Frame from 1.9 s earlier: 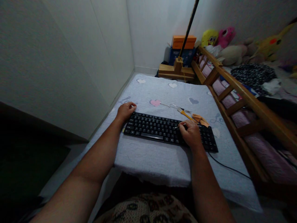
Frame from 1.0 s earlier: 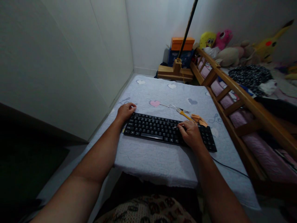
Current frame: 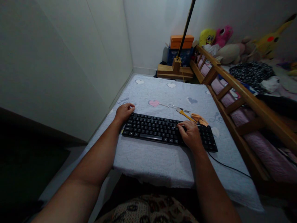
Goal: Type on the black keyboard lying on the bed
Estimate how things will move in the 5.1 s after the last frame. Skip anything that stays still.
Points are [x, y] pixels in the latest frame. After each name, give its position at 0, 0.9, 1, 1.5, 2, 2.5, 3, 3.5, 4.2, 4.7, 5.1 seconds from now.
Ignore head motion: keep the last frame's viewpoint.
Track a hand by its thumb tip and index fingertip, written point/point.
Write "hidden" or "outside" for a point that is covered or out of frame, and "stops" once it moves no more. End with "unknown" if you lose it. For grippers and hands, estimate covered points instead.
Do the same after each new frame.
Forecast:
right hand: [179, 125]/[177, 127] [181, 125]/[179, 128] [180, 125]/[178, 127] [182, 125]/[181, 128] [183, 126]/[182, 129] [183, 127]/[182, 130] [183, 126]/[181, 129] [183, 127]/[182, 131] [180, 128]/[179, 131] [182, 127]/[181, 130] [183, 127]/[182, 131]

